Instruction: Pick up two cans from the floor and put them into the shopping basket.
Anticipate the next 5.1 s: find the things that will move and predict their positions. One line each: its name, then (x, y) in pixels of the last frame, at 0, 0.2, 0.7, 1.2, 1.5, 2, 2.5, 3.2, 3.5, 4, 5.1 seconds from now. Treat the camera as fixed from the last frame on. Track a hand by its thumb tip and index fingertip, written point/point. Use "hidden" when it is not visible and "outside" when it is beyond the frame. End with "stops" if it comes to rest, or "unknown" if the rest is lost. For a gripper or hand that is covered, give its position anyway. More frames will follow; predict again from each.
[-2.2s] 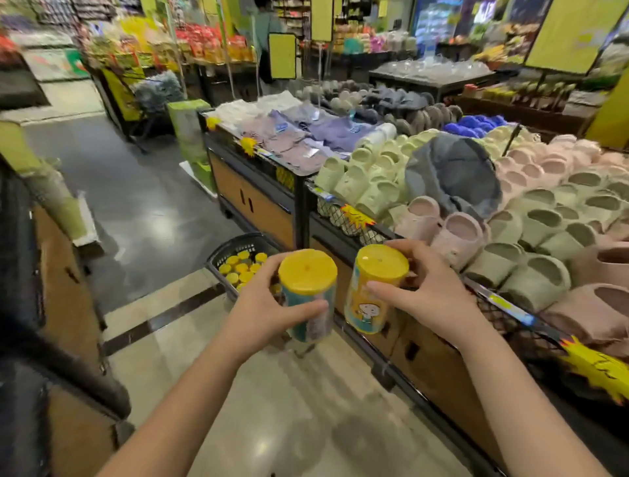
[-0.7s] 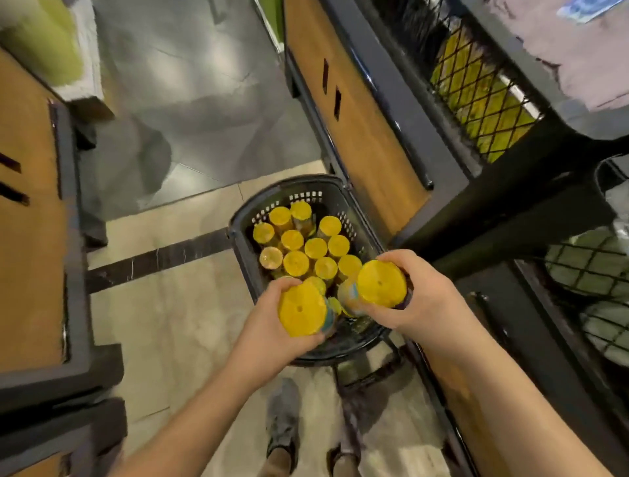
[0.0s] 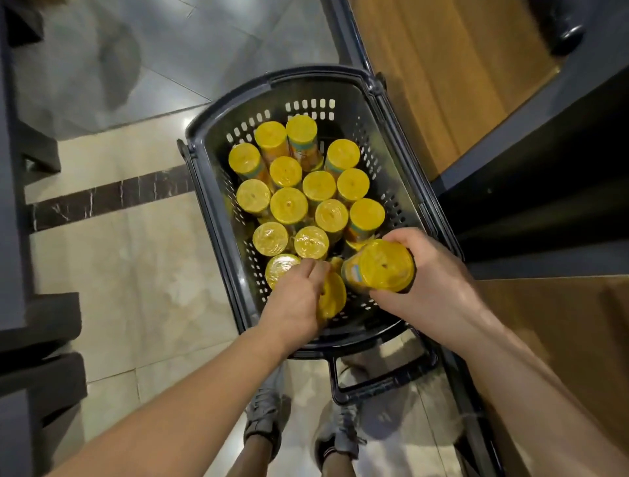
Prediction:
orange can with yellow lid: (378, 268) (367, 263) (344, 253) (342, 252) (341, 263) (341, 263) hidden hidden hidden hidden hidden
left hand: (322, 320)/(330, 269) (312, 308)/(333, 264) (296, 318)/(311, 279) (306, 299)/(306, 262) (292, 294)/(291, 254) (359, 99)/outside unknown
right hand: (373, 293)/(381, 242) (363, 286)/(369, 239) (337, 271)/(341, 225) (340, 268)/(344, 234) (337, 272)/(339, 234) (595, 102)/outside unknown

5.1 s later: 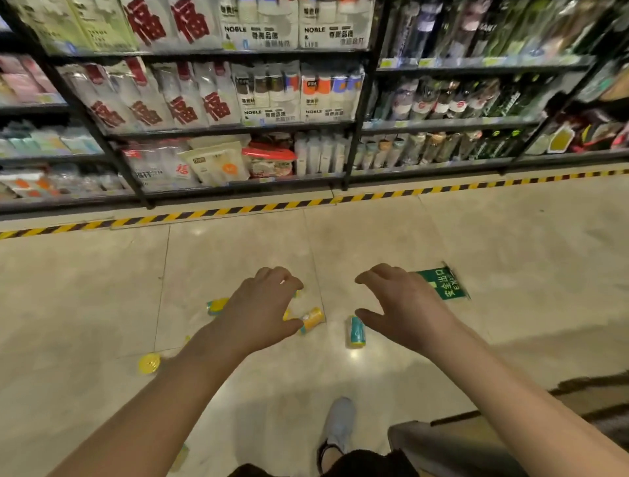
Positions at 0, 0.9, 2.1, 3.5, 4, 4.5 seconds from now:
orange can with yellow lid: (313, 319) (313, 319) (317, 306) (332, 33) (149, 115) hidden
teal can with yellow lid: (356, 331) (356, 331) (357, 333) (422, 58) (259, 91) hidden
left hand: (305, 318)/(305, 281) (321, 314)/(321, 299) (323, 314)/(318, 299) (357, 26)/outside (195, 101)/(96, 24) unknown
right hand: (353, 308)/(353, 274) (362, 317)/(364, 308) (347, 324)/(359, 318) (392, 65)/outside (234, 115)/(224, 2) unknown

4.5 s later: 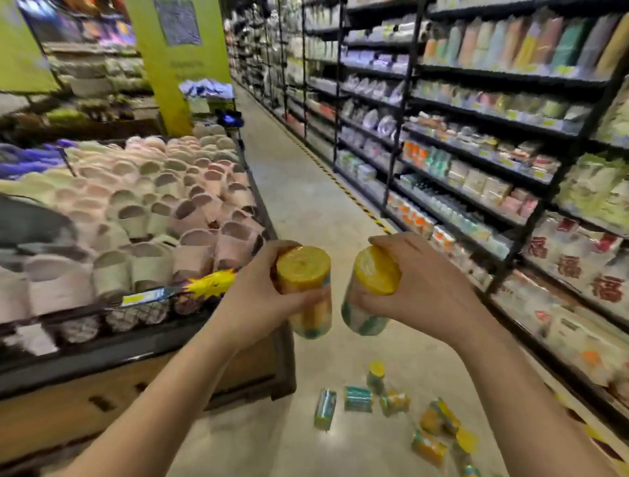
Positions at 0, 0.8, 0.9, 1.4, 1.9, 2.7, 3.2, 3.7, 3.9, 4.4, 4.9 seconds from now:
orange can with yellow lid: (306, 289) outside outside outside outside outside outside outside outside outside hidden
teal can with yellow lid: (371, 289) outside outside outside outside outside outside outside outside outside hidden
left hand: (329, 295)/(305, 247) outside outside outside outside outside outside outside outside outside outside
right hand: (350, 299)/(364, 237) outside outside outside outside outside outside outside outside outside outside

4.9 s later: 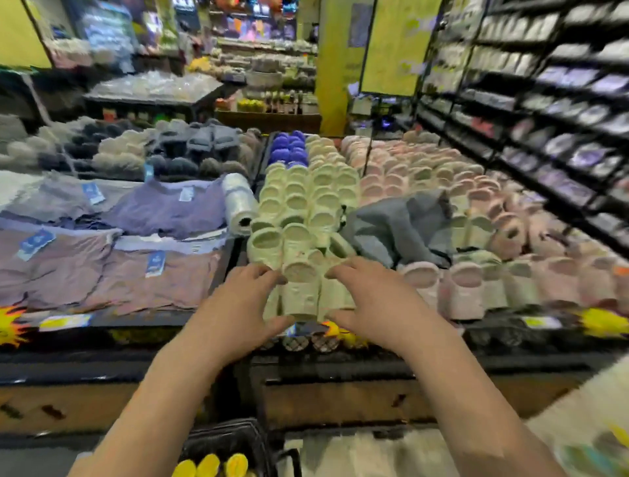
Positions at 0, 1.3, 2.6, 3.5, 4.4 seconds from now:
teal can with yellow lid: hidden (564, 473) (564, 473) (567, 448) outside
teal can with yellow lid: hidden (614, 474) (614, 474) (606, 473) outside
left hand: (300, 320)/(285, 282) outside (619, 461)/(601, 446) (590, 460)/(571, 435) outside
right hand: (327, 311)/(324, 270) outside outside outside/(590, 456) outside

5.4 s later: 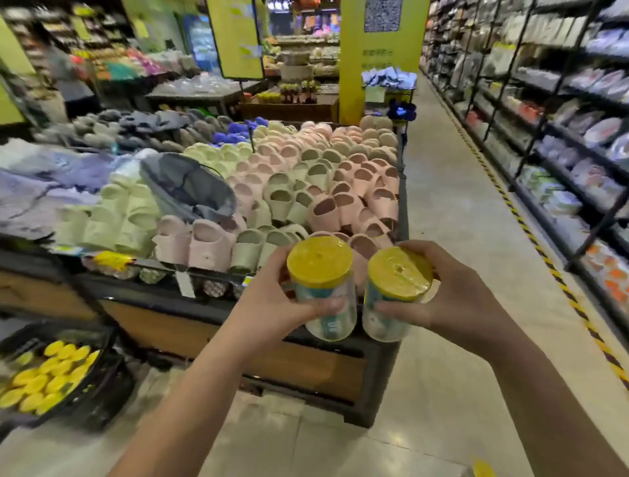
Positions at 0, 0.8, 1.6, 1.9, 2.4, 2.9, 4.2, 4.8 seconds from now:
teal can with yellow lid: (323, 286) outside outside outside outside outside outside outside
teal can with yellow lid: (395, 292) outside outside outside outside outside outside outside
left hand: (344, 304)/(317, 246) outside outside outside outside outside outside outside
right hand: (378, 314)/(392, 247) outside outside outside outside outside outside outside

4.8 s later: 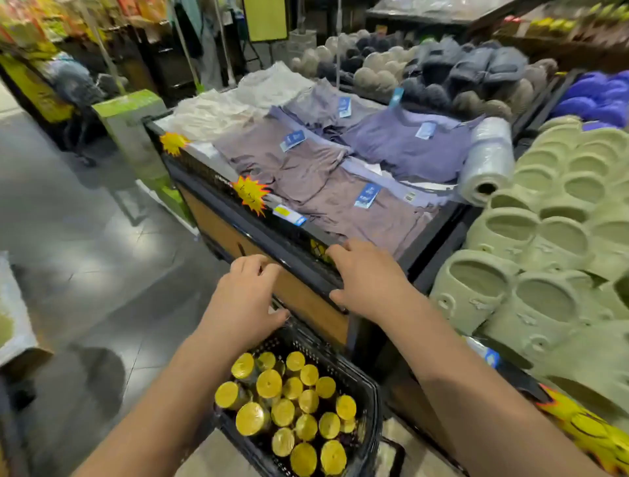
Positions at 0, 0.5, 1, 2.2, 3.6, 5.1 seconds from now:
left hand: (291, 313)/(282, 267) (463, 388)/(473, 310) unknown
right hand: (330, 289)/(331, 254) (564, 413)/(589, 347) unknown

